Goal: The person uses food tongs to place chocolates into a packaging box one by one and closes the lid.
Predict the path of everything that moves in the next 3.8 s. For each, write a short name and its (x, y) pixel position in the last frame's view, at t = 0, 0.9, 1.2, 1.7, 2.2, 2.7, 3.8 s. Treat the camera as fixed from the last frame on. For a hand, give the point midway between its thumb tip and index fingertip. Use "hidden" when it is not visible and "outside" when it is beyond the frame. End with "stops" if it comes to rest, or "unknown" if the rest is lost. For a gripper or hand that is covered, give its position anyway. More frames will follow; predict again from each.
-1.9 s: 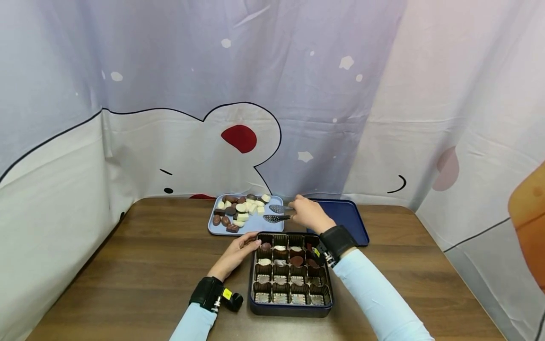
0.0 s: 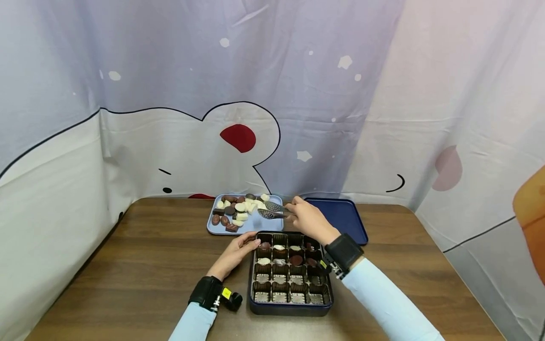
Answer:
metal food tongs: (279, 210) (283, 263) (283, 263) (283, 255) (266, 222) (259, 221) (260, 218)
square white chocolate: (261, 207) (261, 264) (263, 266) (262, 276) stops
right hand: (288, 213) (296, 263) (297, 264) (293, 257) (274, 222) (266, 219) (269, 218)

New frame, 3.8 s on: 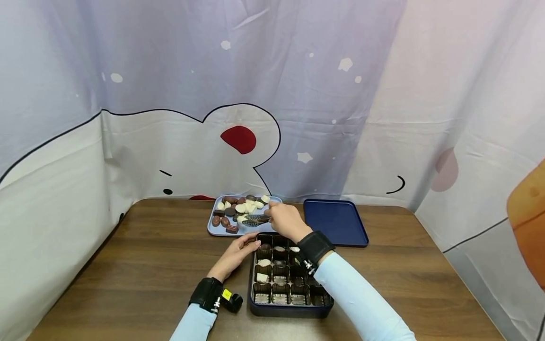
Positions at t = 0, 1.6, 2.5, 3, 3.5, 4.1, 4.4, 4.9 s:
metal food tongs: (261, 220) (298, 252) (269, 210) (260, 216) (257, 217) (270, 213) (281, 217) (315, 244)
oval white chocolate: (242, 219) (280, 281) stops
rectangular white chocolate: (242, 218) (242, 218) (242, 218) (242, 218) (244, 218) (254, 213) (264, 217) (293, 247)
right hand: (269, 219) (310, 250) (278, 212) (271, 215) (268, 217) (280, 214) (293, 217) (328, 241)

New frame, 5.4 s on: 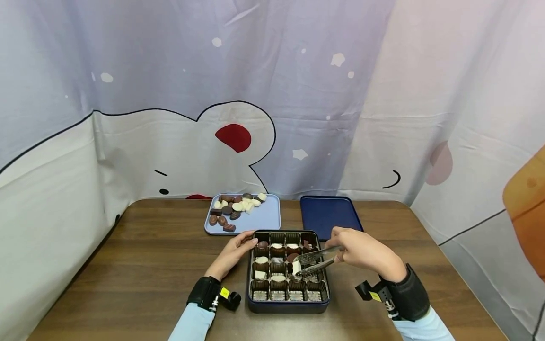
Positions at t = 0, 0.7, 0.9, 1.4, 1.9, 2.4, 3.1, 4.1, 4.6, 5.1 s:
metal food tongs: (320, 260) (301, 238) (289, 222) (256, 213) (246, 223) (245, 224) (257, 217) (339, 262) (335, 259) (308, 213)
square brown chocolate: (229, 227) (229, 227) (229, 227) (229, 227) (229, 227) (231, 226) (236, 218) (311, 265) (314, 274) (314, 274)
right hand: (332, 255) (316, 238) (300, 224) (264, 214) (254, 223) (256, 225) (268, 218) (353, 264) (352, 260) (322, 216)

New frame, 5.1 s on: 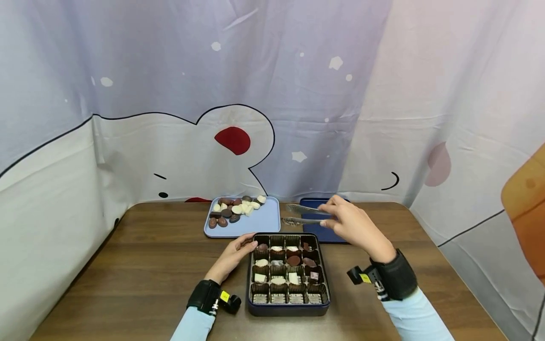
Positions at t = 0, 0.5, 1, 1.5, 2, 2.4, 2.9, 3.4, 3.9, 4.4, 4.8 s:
metal food tongs: (307, 215) (283, 198) (271, 204) (268, 205) (272, 205) (280, 205) (287, 233) (287, 276) (284, 276) (281, 234) (274, 211)
rounded white chocolate: (255, 205) (255, 205) (255, 205) (255, 205) (257, 203) (259, 203) (262, 234) (262, 284) (260, 299) stops
right hand: (321, 218) (294, 200) (283, 207) (277, 210) (282, 208) (289, 208) (302, 233) (301, 272) (298, 271) (294, 234) (284, 212)

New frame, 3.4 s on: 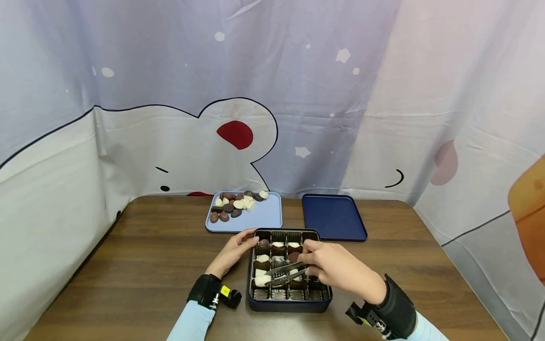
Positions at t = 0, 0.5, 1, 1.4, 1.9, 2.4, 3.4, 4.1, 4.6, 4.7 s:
metal food tongs: (288, 273) (285, 272) (283, 230) (276, 207) (269, 209) (265, 207) (285, 211) (302, 265) (304, 279) (304, 279)
rounded white chocolate: (262, 280) (261, 294) stops
rectangular white chocolate: (250, 205) (250, 205) (250, 205) (250, 205) (250, 205) (250, 204) (267, 209) (279, 266) (279, 283) (279, 291)
right hand: (303, 269) (300, 268) (296, 231) (286, 208) (279, 215) (273, 212) (295, 213) (318, 262) (318, 276) (319, 279)

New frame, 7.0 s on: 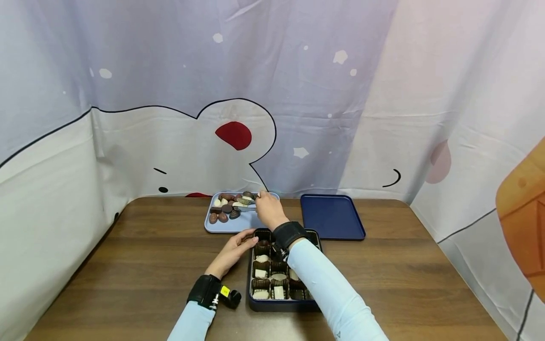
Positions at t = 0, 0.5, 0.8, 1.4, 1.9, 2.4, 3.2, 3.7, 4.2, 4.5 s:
metal food tongs: (250, 203) (253, 203) (267, 204) (306, 232) (319, 274) (318, 270) (292, 203) (278, 199) (273, 196) (273, 196)
oval white chocolate: (238, 205) (238, 203) (248, 202) (281, 234) (297, 281) (298, 293) stops
right hand: (258, 208) (263, 206) (278, 207) (319, 233) (336, 269) (337, 268) (305, 209) (289, 201) (283, 201) (284, 203)

